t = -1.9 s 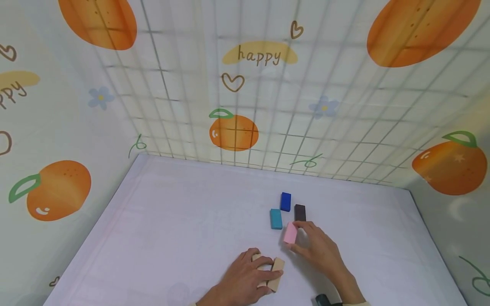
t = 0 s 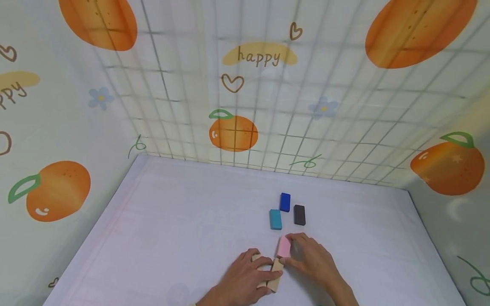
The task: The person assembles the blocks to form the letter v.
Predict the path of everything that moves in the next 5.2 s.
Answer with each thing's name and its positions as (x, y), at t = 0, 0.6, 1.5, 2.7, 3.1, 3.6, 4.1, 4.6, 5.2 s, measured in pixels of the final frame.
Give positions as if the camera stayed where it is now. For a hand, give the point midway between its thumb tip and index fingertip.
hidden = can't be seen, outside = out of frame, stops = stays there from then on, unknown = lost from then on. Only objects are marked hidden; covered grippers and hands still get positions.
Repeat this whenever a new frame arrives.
right hand: (296, 244) (296, 244) (296, 245) (304, 235) (309, 229) (312, 222) (313, 217) stops

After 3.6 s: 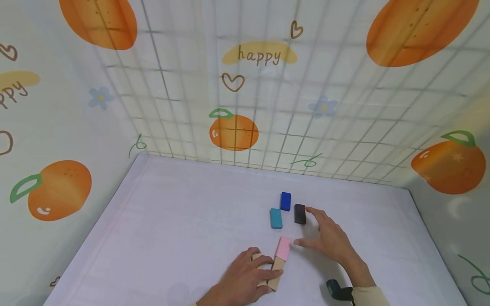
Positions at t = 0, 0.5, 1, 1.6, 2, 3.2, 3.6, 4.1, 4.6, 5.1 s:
dark brown block: (300, 213) (300, 213) (300, 213) (300, 213) (300, 213) (300, 213) (299, 214) (297, 216) (293, 221) (290, 226)

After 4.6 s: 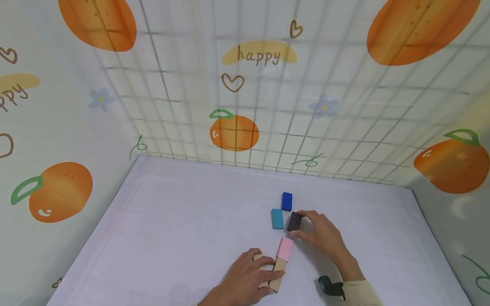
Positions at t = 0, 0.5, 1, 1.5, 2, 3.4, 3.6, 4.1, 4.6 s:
left hand: (293, 276) (293, 276) (293, 277) (293, 276) (293, 276) (287, 263) (282, 261) (276, 254) (275, 245)
right hand: (308, 220) (305, 224) (304, 226) (305, 225) (306, 225) (305, 229) (303, 233) (296, 243) (292, 246)

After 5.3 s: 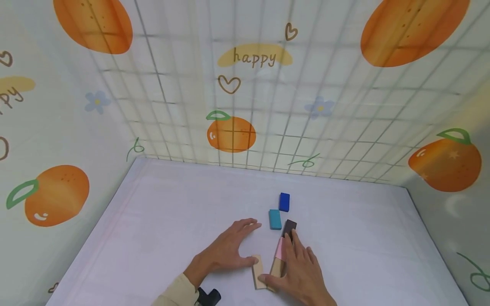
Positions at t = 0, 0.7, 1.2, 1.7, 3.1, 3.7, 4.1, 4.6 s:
left hand: (274, 237) (276, 228) (280, 222) (282, 217) (287, 211) (290, 212) stops

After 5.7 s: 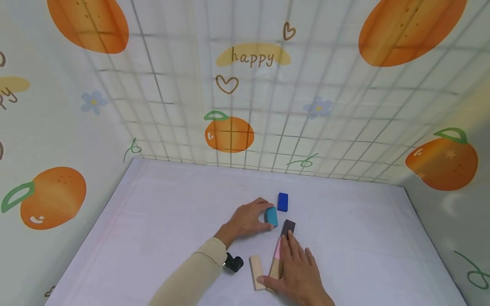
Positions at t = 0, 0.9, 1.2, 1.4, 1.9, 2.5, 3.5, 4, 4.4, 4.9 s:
teal block: (271, 217) (268, 216) (265, 216) (264, 216) (262, 217) (258, 219) (255, 229) (255, 235) (255, 240) (255, 243)
left hand: (288, 213) (283, 212) (281, 213) (280, 213) (278, 213) (275, 216) (271, 225) (272, 231) (274, 235) (273, 238)

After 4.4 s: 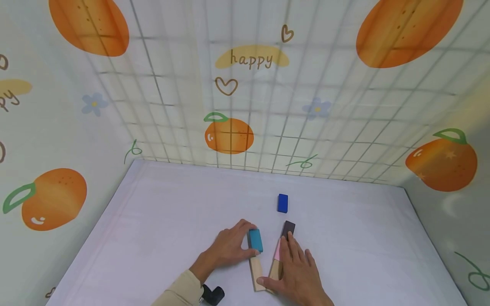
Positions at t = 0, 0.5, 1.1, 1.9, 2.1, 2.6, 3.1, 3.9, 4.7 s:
left hand: (274, 236) (273, 239) (272, 240) (272, 239) (271, 239) (272, 239) (272, 240) (274, 233) (280, 224)

